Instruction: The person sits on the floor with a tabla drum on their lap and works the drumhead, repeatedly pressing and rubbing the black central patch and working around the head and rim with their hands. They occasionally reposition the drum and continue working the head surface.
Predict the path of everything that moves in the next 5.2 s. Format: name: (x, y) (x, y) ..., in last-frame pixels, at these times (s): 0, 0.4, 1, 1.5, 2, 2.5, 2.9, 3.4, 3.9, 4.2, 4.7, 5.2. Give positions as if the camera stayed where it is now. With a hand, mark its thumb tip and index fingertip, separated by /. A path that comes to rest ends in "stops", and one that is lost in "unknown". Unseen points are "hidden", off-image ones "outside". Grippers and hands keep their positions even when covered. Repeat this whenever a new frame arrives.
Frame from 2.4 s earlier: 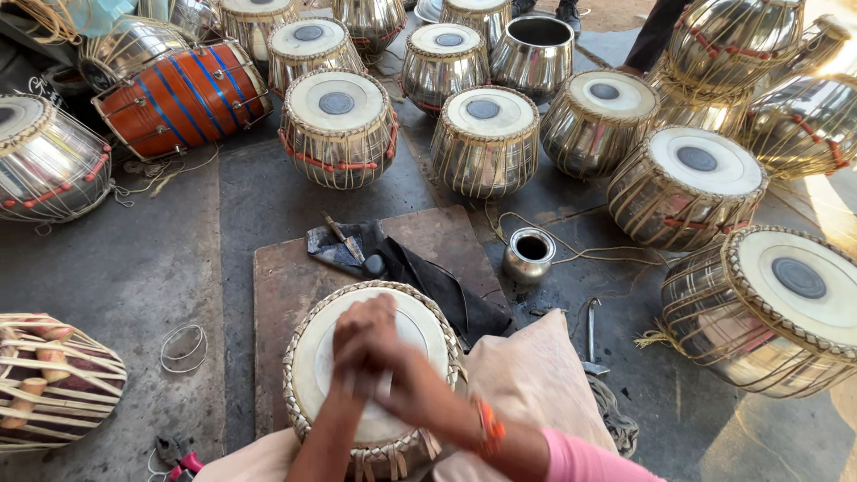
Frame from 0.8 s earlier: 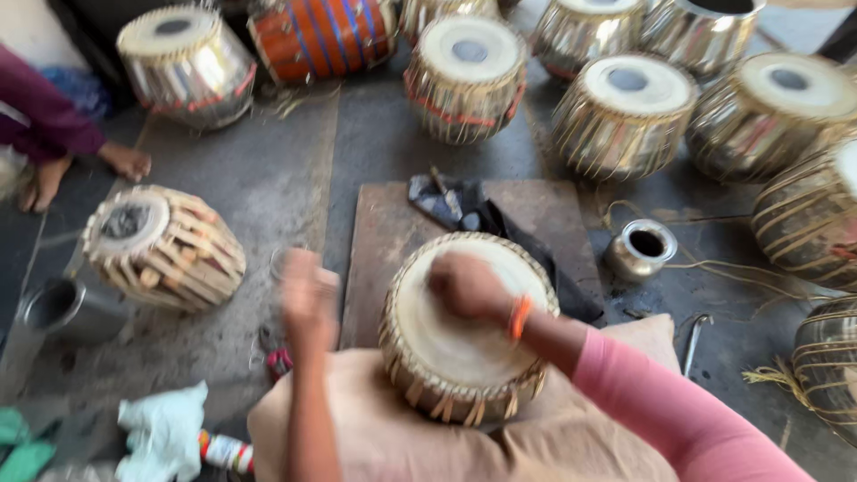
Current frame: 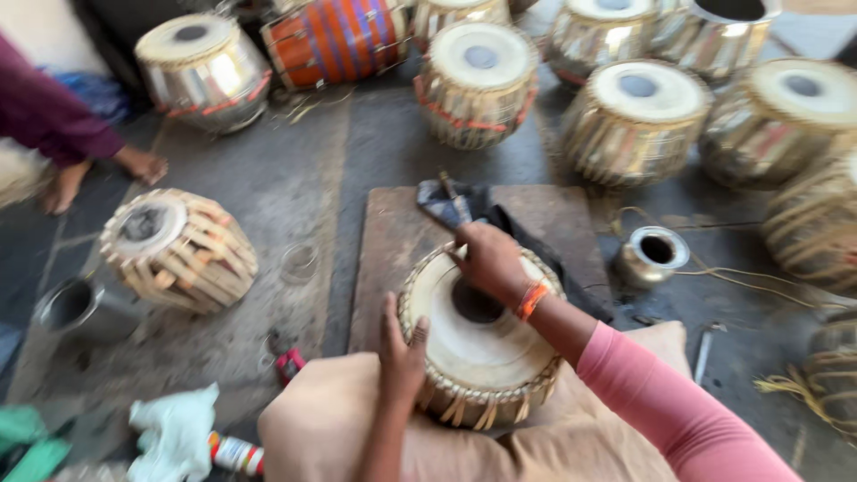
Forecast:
small rubbing stone: (459, 250) (457, 258) (452, 270) (448, 281) (453, 269) (457, 257) (446, 275) hidden hidden hidden (444, 251) (446, 251)
left hand: (414, 320)/(382, 295) (418, 325)/(387, 301) (166, 293)/(120, 289) (430, 306)/(399, 278) (421, 311)/(395, 282) stops
right hand: (444, 279)/(451, 268) (455, 271)/(459, 264) (443, 298)/(456, 294) (447, 291)/(449, 277) (441, 323)/(438, 303) (446, 281)/(458, 267) (444, 297)/(449, 277) (443, 298)/(437, 291) (444, 296)/(451, 287) (448, 271)/(454, 265) (436, 280)/(448, 273) (441, 304)/(449, 290)

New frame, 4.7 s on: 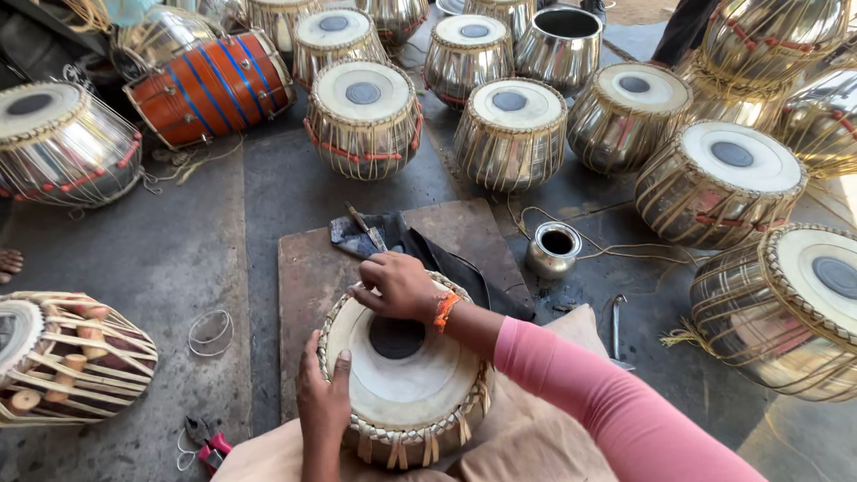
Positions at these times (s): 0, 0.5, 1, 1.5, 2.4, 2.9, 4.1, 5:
small rubbing stone: (358, 291) (360, 290) (362, 290) (364, 290) hidden hidden (358, 311) (356, 350)
left hand: (345, 352)/(314, 334) (344, 355)/(313, 336) (344, 357)/(315, 336) (345, 356)/(315, 337) (346, 358)/(315, 337) (333, 359)/(318, 338) (222, 382)/(171, 373) (354, 380)/(316, 357)
right hand: (355, 322)/(366, 312) (365, 345)/(371, 329) (369, 357)/(363, 336) (363, 327)/(369, 314) (356, 360)/(349, 345) (323, 340)/(328, 319) (353, 317)/(355, 313) (361, 336)/(353, 323)

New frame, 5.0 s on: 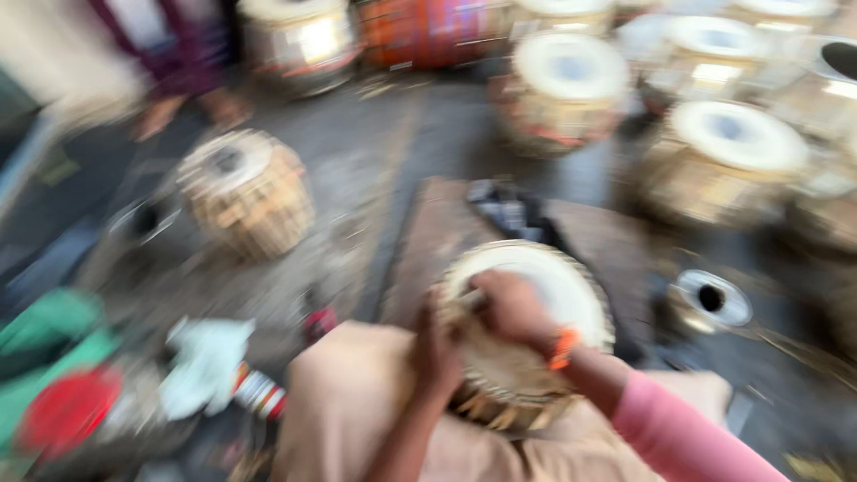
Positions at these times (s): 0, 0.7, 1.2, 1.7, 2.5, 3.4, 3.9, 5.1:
tabla drum with cream head, black patch and leather straps: (522, 335) (511, 338) (516, 337) (516, 337) (500, 333) (509, 325) (506, 336) (494, 334)
left hand: (457, 324)/(435, 288) (447, 326)/(432, 290) (503, 290)/(494, 273) (512, 259)/(512, 259) (512, 262)/(505, 258) (539, 285)/(527, 288) (530, 278)/(521, 284) (528, 271)/(520, 266)
right hand: (481, 290)/(478, 276) (473, 296)/(477, 277) (488, 273)/(491, 243) (515, 272)/(491, 243) (544, 272)/(549, 256) (551, 273)/(554, 254) (800, 316)/outside (566, 276)/(561, 258)

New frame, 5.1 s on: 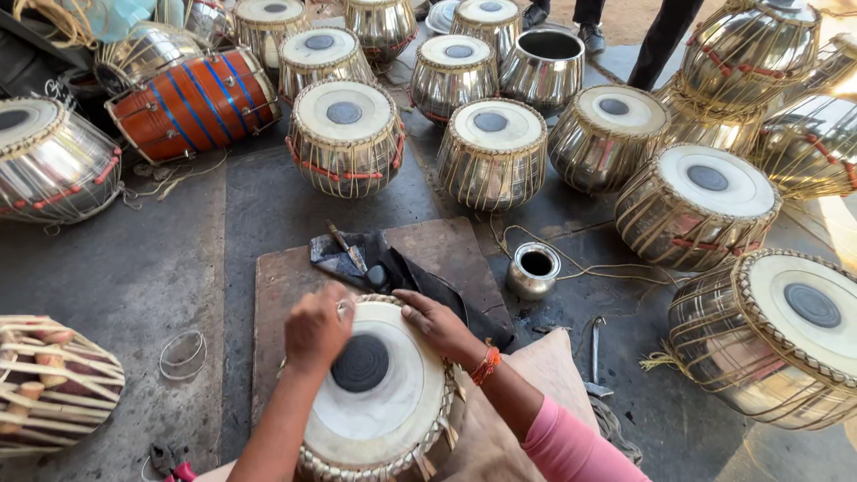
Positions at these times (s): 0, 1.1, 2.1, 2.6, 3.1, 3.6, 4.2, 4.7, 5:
small rubbing stone: hidden hidden (343, 372) (342, 328) (333, 344) (341, 337) (352, 328) hidden hidden
left hand: (370, 320)/(361, 318) (363, 327)/(351, 323) (311, 337)/(310, 328) (312, 337)/(314, 328) (310, 350)/(320, 328) stops
right hand: (404, 308)/(397, 292) (403, 307)/(396, 293) (339, 370)/(334, 334) (334, 351)/(336, 341) (332, 363)/(331, 352) (334, 410)/(332, 395) (338, 361)/(341, 349) (332, 400)/(341, 385) (331, 373)/(346, 361)

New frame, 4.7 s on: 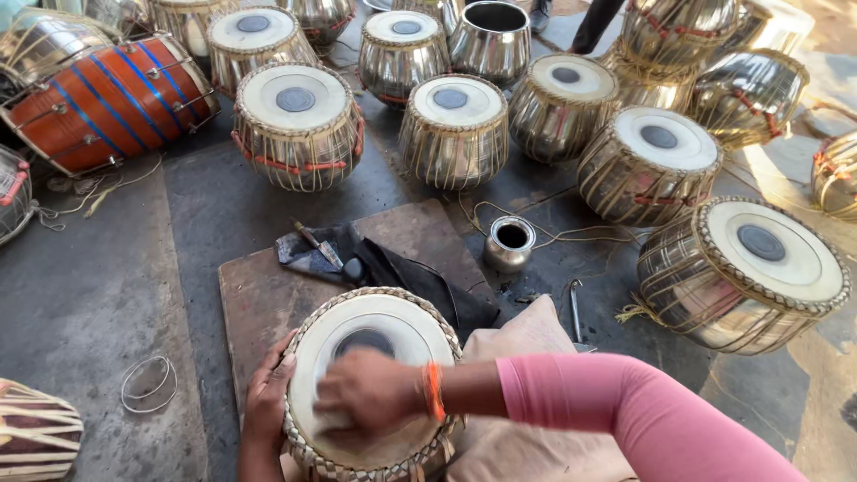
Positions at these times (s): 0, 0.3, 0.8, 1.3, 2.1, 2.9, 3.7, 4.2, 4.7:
small rubbing stone: hidden hidden hidden hidden (331, 315) hidden hidden (330, 336) hidden
left hand: (290, 359)/(297, 335) (290, 359)/(297, 334) (291, 360)/(298, 335) (292, 358)/(300, 333) (292, 355)/(297, 332) (292, 353)/(297, 334) (289, 355)/(295, 336) (293, 346)/(282, 320) unknown
right hand: (331, 404)/(337, 387) (326, 376)/(340, 361) (329, 399)/(345, 382) (334, 368)/(343, 353) (329, 340)/(333, 333) (319, 338)/(327, 331) (315, 326)/(333, 317) (322, 335)/(339, 325) (320, 348)/(341, 340)

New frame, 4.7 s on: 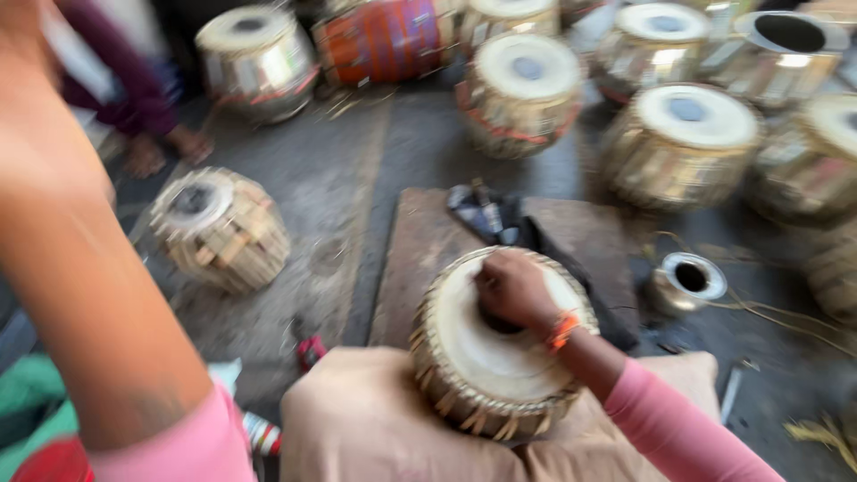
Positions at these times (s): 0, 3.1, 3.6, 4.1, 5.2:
right hand: (471, 286)/(490, 289) (488, 295)/(500, 295) (473, 311)/(484, 307) (477, 301)/(496, 300) (344, 301)/(304, 164)

